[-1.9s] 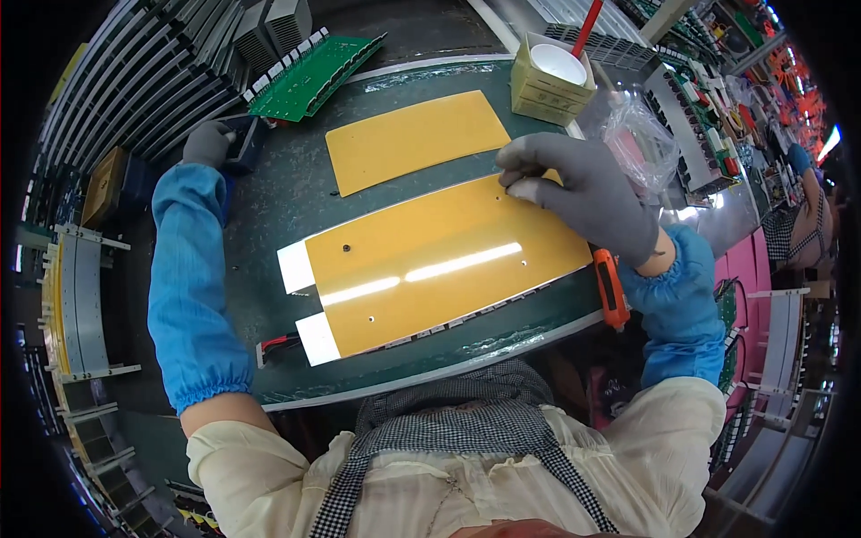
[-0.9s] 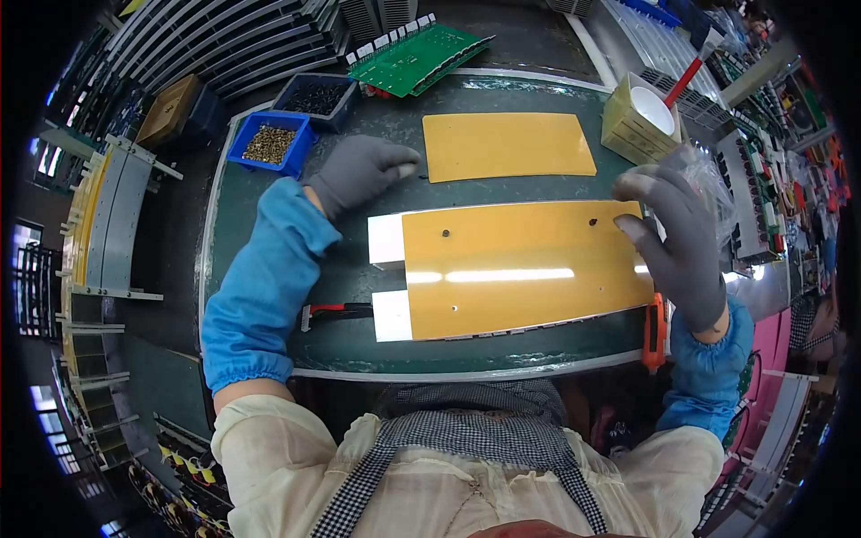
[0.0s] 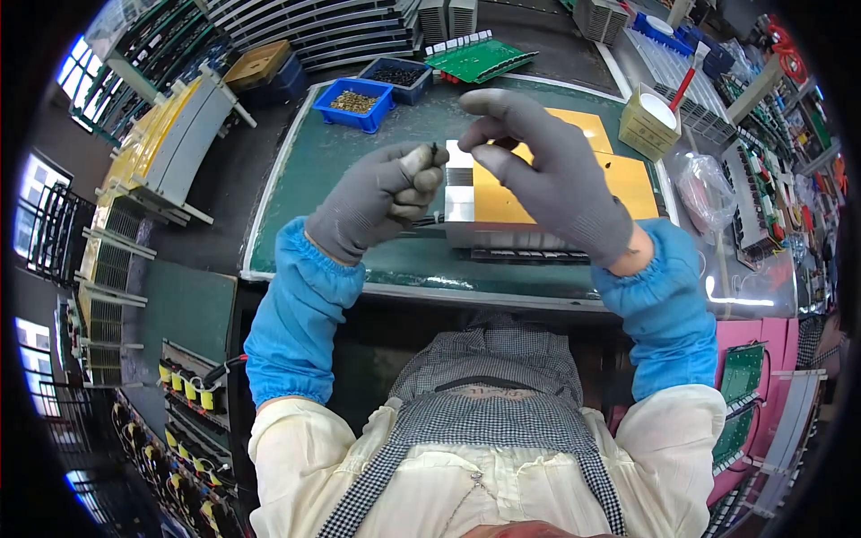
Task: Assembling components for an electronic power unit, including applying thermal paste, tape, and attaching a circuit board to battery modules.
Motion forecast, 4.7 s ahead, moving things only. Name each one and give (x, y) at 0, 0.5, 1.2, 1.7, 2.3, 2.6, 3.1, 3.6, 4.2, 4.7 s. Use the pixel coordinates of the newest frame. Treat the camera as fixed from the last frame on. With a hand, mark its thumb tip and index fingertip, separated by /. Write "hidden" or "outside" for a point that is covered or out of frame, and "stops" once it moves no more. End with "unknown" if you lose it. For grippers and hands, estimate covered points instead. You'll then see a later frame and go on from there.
small black spacer: (435, 148) (453, 184) (486, 195) (506, 202) stops
small black spacer: hidden hidden hidden (456, 206) (515, 211) (543, 209) (582, 206) (613, 205) stops
left hand: (420, 142)/(444, 157) (441, 178)/(460, 188) (393, 196)/(410, 177) (439, 198)/(465, 208) (495, 200)/(517, 217) (526, 232)/(553, 248) (539, 278)/(558, 276) (379, 91)/(394, 82) (428, 62)/(433, 81) (444, 67)/(447, 66)
right hand: (484, 151)/(466, 102) (468, 179)/(452, 142) (513, 192)/(507, 173) (514, 197)/(502, 164) (525, 228)/(520, 192) (611, 193)/(610, 167) (618, 204)/(618, 188) (621, 212)/(621, 197) (667, 232)/(674, 206) (661, 237)/(670, 214)

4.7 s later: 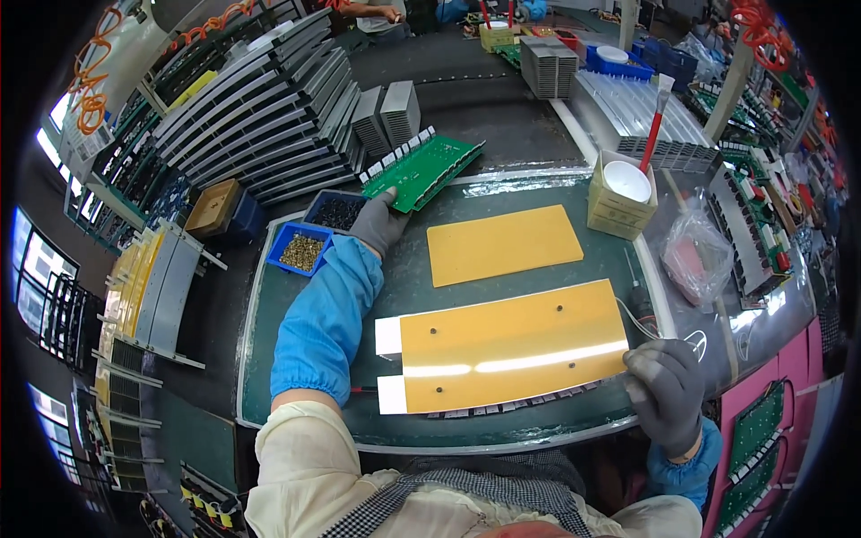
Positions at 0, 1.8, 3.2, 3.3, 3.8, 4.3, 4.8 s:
green circuit board: (421, 171) (756, 265) (491, 352) (496, 352) (513, 354) stops
left hand: (389, 185)/(394, 180) (400, 510)/(473, 453) (454, 415)/(418, 301) (454, 415)/(421, 300) (441, 428)/(413, 305) (436, 427)/(412, 304) (449, 411)/(418, 295)
right hand: (629, 379)/(637, 359) (668, 420)/(734, 279) (553, 404)/(475, 313) (554, 412)/(484, 304) (586, 403)/(570, 278) (579, 401)/(560, 290) (565, 413)/(536, 277)

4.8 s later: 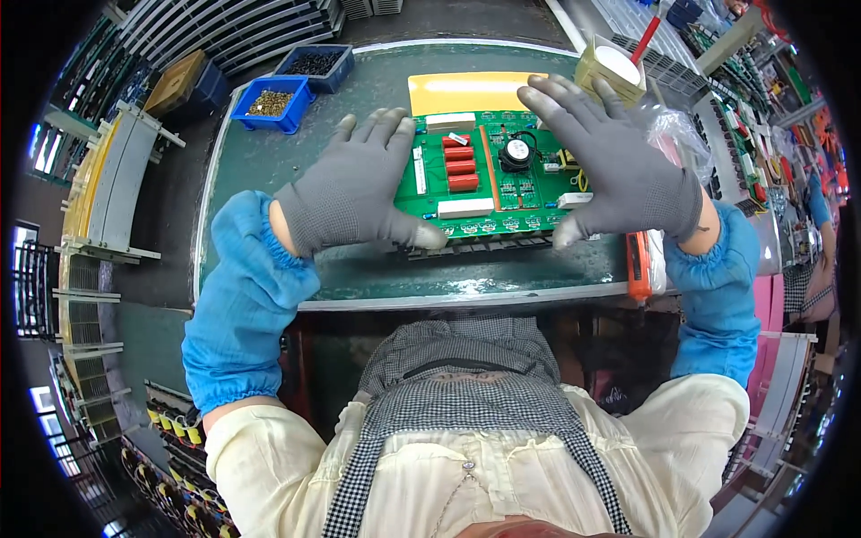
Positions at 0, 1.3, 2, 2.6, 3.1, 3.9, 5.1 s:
green circuit board: (509, 172) (503, 186) (475, 176) (478, 177) (475, 178) (471, 181) (480, 176)
red and black cable with white connector: (315, 255) (315, 255) (314, 182) (312, 190) (308, 175) (317, 181) (391, 147)
left hand: (431, 246)/(402, 118) (312, 175)/(320, 136) (337, 189)/(346, 181) (361, 193)/(359, 179) (359, 192)/(358, 175) (373, 185)/(372, 170) (399, 169)/(394, 150)
right hand: (563, 248)/(538, 90) (489, 219)/(449, 90) (480, 246)/(431, 122) (480, 244)/(432, 126) unknown

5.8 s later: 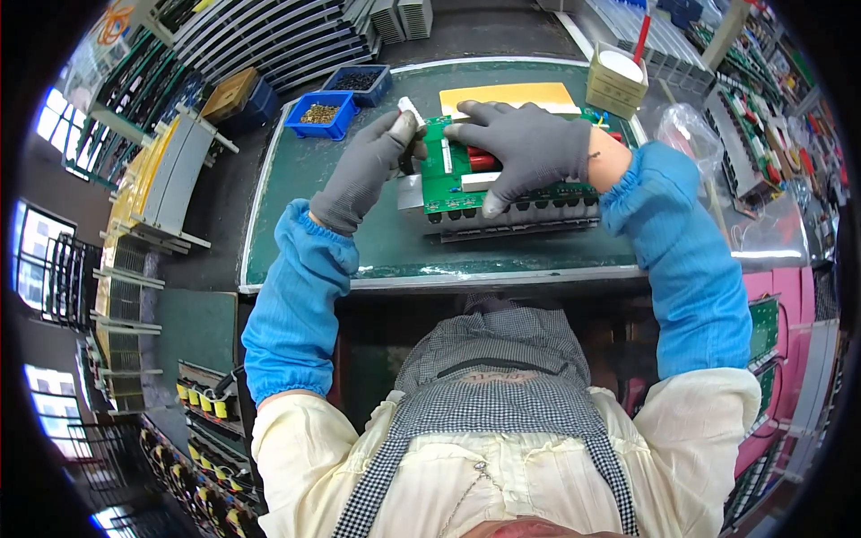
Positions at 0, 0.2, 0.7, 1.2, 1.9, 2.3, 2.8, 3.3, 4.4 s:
green circuit board: (509, 164) (509, 162) (510, 165) (509, 166) (524, 154) (517, 155) stops
red and black cable with white connector: (410, 130) (425, 128) (425, 166) (429, 158) (433, 146) (411, 159) (424, 158) stops
left hand: (415, 115)/(429, 124) (442, 130)/(439, 144) (446, 149)/(429, 157) (447, 154)/(421, 158) (438, 170)/(434, 141) (420, 177)/(418, 150) (436, 176)/(433, 153) (353, 172)/(348, 150) (380, 226)/(382, 217)
right hand: (498, 216)/(456, 124) (499, 215)/(459, 124) (492, 222)/(454, 129) (491, 222)/(453, 127) (525, 196)/(493, 100) (529, 206)/(497, 124) (530, 206)/(501, 119) (558, 169)/(534, 62) (634, 225)/(625, 205)

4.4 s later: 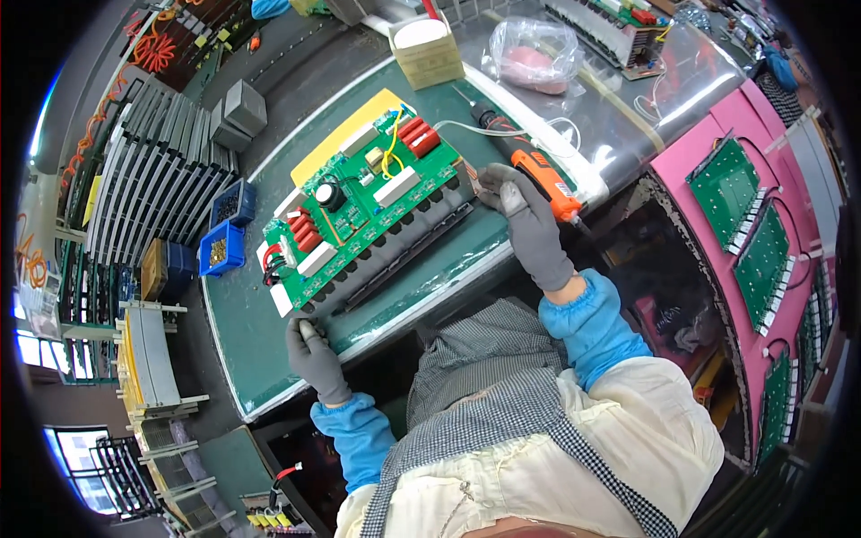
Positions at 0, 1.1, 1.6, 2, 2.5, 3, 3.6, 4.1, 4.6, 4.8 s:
green circuit board: (358, 204) (372, 205) (374, 203) (367, 201) (365, 203) (362, 214) (276, 307) (257, 309) (250, 313) (248, 317)
aluminium heatsink module with yellow top sheet: (383, 249) (396, 243) (398, 243) (392, 246) (390, 246) (385, 265) (325, 315) (305, 314) (295, 314) (293, 318)
thin white looped wire: (518, 132) (518, 132) (475, 112) (478, 116) (468, 100) (427, 203) (377, 348) (377, 348) (367, 369) (373, 371)
left hand: (303, 323)/(303, 313) (318, 324)/(316, 318) (320, 326)/(314, 314) (298, 339)/(289, 324) (304, 339)/(297, 312) (283, 330)/(282, 306) (184, 354)/(206, 325) (231, 408)/(237, 389) (284, 412)/(277, 402) (289, 413)/(281, 405)
right hand: (503, 185)/(486, 171) (503, 143)/(495, 129) (496, 115)/(490, 99) (506, 103)/(490, 96) (446, 122)/(449, 135) (458, 134)/(452, 161) (371, 410)/(338, 393) (302, 432)/(276, 403) (372, 432)/(340, 422) (377, 431)/(347, 423)

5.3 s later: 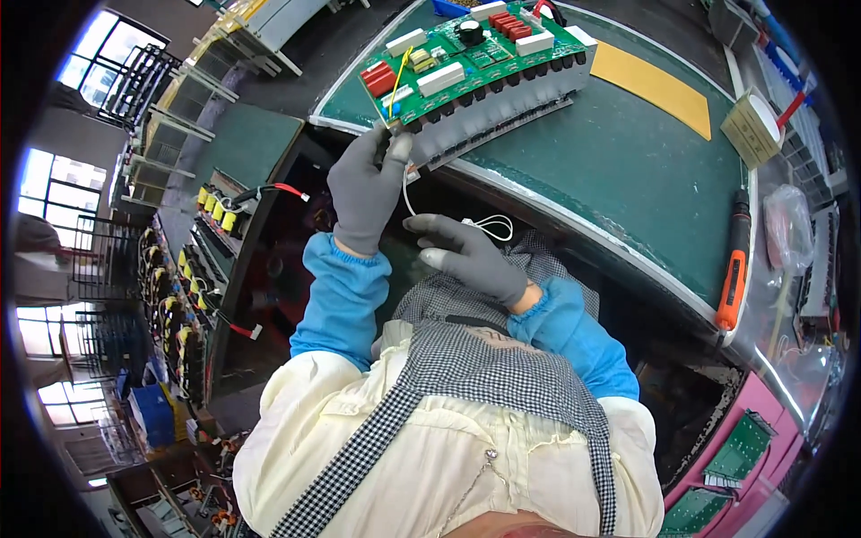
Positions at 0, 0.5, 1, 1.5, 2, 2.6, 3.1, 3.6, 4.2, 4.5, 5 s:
green circuit board: (464, 61) (467, 63) (463, 61) (457, 53) (462, 52) (461, 55) (453, 53) (464, 62) (471, 64) (502, 73) (583, 101)
aluminium heatsink module with yellow top sheet: (487, 110) (491, 111) (489, 107) (478, 107) (483, 102) (478, 106) (473, 103) (489, 113) (499, 115) (518, 130) (576, 146)
thin white looped wire: (464, 223) (376, 209) stops
left hand: (403, 140)/(391, 130) (410, 135)/(390, 126) (407, 130)/(390, 135) (395, 137)/(386, 134) (386, 136)/(377, 145) (383, 134)/(378, 146) (375, 140)/(370, 145) (384, 170)/(390, 145) (353, 119)/(366, 90) (332, 98)/(338, 81) (440, 36)/(453, 35)
right hand: (428, 260)/(410, 224) (426, 266)/(412, 237) (432, 261)/(418, 233) (607, 84)/(594, 71) (569, 52)/(572, 40) (570, 55)/(574, 47) (569, 55)/(571, 46) (600, 85)/(588, 69) (373, 166)/(393, 126) (429, 196)/(431, 162) (645, 206)/(599, 204)

